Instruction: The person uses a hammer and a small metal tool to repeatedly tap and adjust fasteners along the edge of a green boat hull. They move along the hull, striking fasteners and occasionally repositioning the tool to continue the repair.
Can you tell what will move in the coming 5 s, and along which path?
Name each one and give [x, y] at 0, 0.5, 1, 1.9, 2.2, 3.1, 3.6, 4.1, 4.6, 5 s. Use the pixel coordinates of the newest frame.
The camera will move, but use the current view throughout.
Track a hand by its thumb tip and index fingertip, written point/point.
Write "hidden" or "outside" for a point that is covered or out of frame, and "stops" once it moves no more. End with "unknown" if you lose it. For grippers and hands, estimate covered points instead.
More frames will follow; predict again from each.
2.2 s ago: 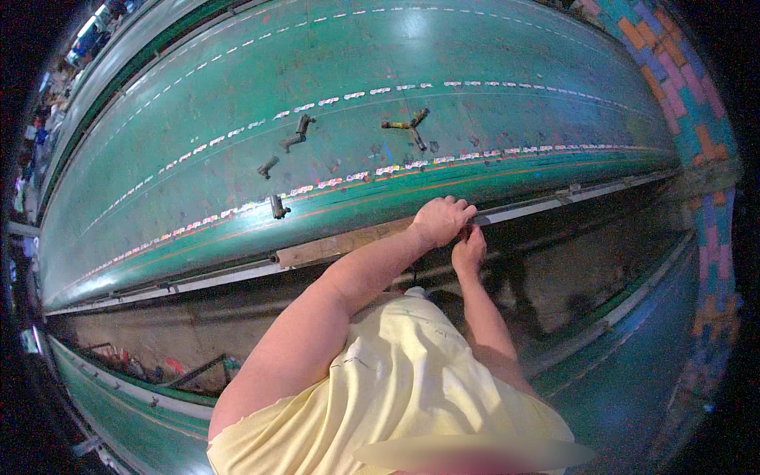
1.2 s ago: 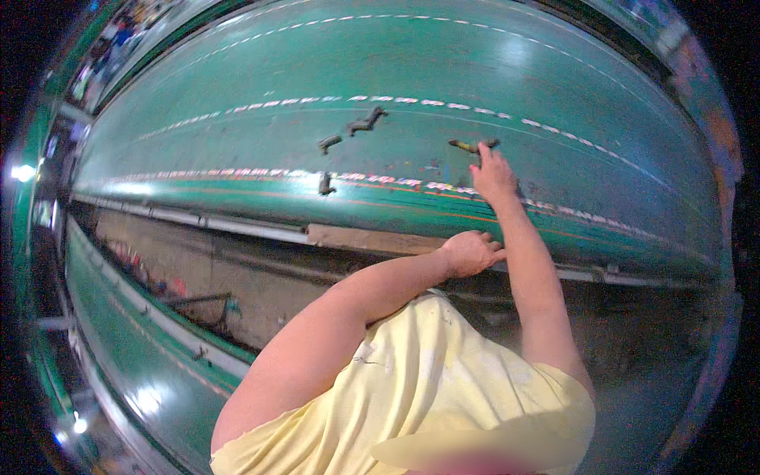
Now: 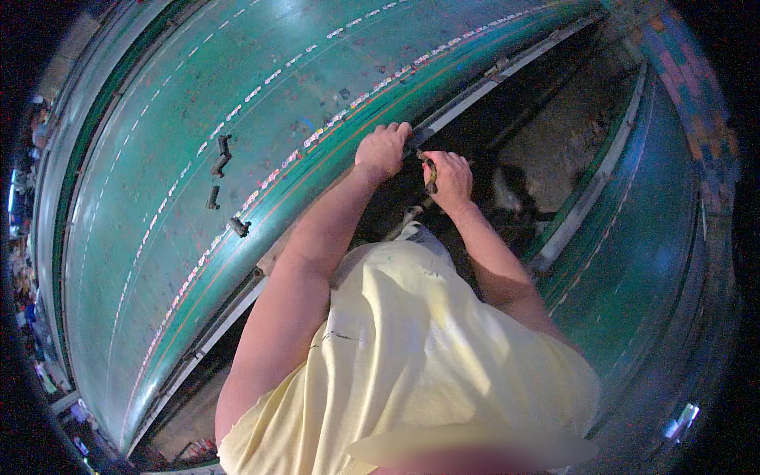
Y-shaped socket wrench: [430, 173] [428, 180] [432, 177] [489, 155] [512, 141] [475, 136] [499, 134] [468, 107] [465, 121] [461, 118]
long wooden block: [278, 249] [273, 254] [310, 215] [314, 209] [312, 211] [322, 202] [377, 156] [213, 134] [193, 259] [214, 209]
small metal stop clamp: [213, 197] [213, 197] [213, 197] [213, 197] [213, 197] [213, 197] [213, 197] [213, 197] [213, 197] [218, 183]
left hand: [396, 150]/[403, 135] [394, 154]/[400, 140] [393, 156]/[398, 145] [385, 161]/[374, 147] [384, 165]/[372, 149] [381, 172]/[362, 160] [397, 168]/[378, 151] [237, 131]/[196, 122] [187, 247]/[186, 257] [211, 201]/[205, 210]
right hand: [426, 166]/[428, 155] [417, 171]/[418, 160] [414, 173]/[416, 166] [476, 157]/[474, 155] [497, 132]/[496, 132] [459, 138]/[455, 141] [485, 134]/[480, 136] [455, 109]/[449, 108] [452, 122]/[447, 125] [450, 121]/[444, 122]

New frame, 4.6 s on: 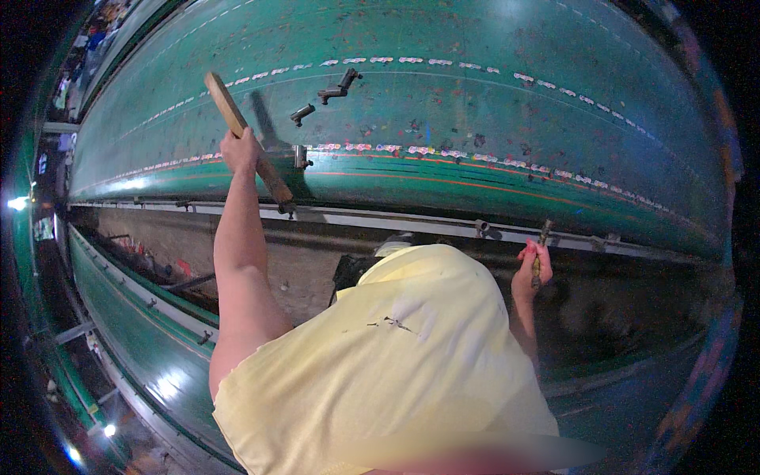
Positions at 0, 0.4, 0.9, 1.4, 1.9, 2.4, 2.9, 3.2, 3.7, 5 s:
Y-shaped socket wrench: [538, 256] [536, 255] [592, 260] [627, 221] [626, 195] stops
long wooden block: [247, 140] [298, 116] [492, 105] [571, 128] [522, 138] [523, 143] [568, 148] [592, 215] [559, 227] [559, 230]
small metal stop clamp: [302, 114] [317, 105] [533, 108] [607, 157] stops
small metal stop clamp: [331, 94] [331, 94] [534, 89] [614, 143] stops
small metal stop clamp: [348, 80] [348, 80] [549, 109] [620, 163] stops
small metal stop clamp: [481, 227] [481, 227] [481, 227] [481, 227] [481, 227] [600, 241] [600, 251] [628, 267] [627, 248] [613, 243]
left hand: [250, 128]/[243, 133] [301, 108]/[290, 110] [505, 106]/[491, 90] [577, 136]/[569, 117] [509, 151]/[525, 123] [521, 154]/[524, 130] [560, 162]/[557, 140] [590, 230]/[587, 209] [565, 242]/[561, 222] [560, 242]/[564, 225]
right hand: [530, 244]/[525, 240] [528, 244]/[524, 239] [585, 249]/[584, 244] [617, 220]/[621, 211] [600, 200]/[600, 182] [587, 235]/[593, 223] [588, 250]/[599, 244] [613, 260]/[624, 253] [616, 251]/[624, 241] [605, 245]/[612, 234]

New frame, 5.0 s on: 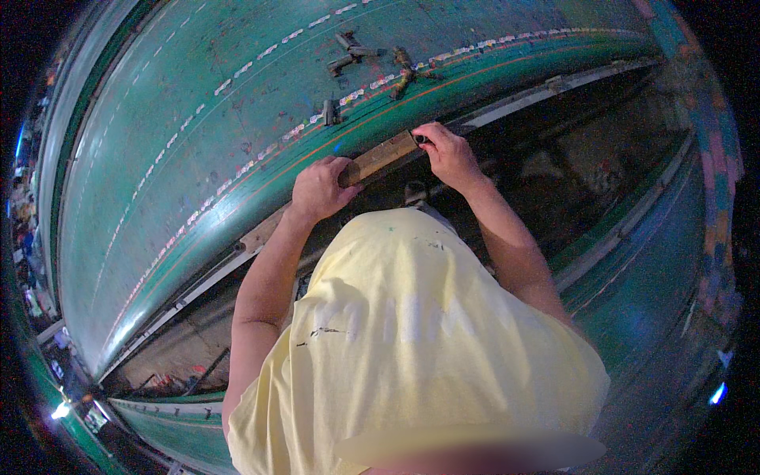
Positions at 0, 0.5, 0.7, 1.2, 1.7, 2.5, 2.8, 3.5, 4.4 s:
Y-shaped socket wrench: [407, 74] [407, 74] [407, 74] [407, 74] [408, 75] [445, 184] [490, 187] [448, 190] [426, 170]
long wooden block: [344, 178] [270, 224] [267, 224] [255, 230] [310, 200] [294, 209] [293, 210] [291, 206] [248, 238]
left hand: [355, 187]/[350, 168] [406, 153]/[416, 112] [409, 153]/[425, 116] [414, 153]/[429, 129] [413, 157]/[422, 126] [409, 152]/[409, 100] [406, 150]/[403, 98] [409, 153]/[417, 132] [406, 147]/[414, 128]
right hand: [423, 145]/[417, 130] [426, 145]/[422, 127] [428, 158]/[431, 143] [428, 157]/[429, 150] [425, 84]/[407, 69] [431, 172]/[434, 171] [449, 172]/[453, 174] [434, 187]/[428, 180] [409, 183]/[402, 176]

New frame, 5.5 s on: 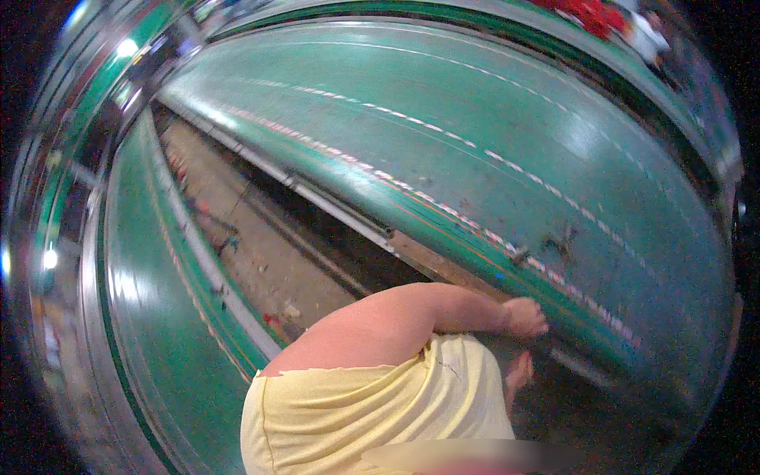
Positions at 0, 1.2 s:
right hand: [521, 351]/[519, 349] [569, 277]/[572, 253]

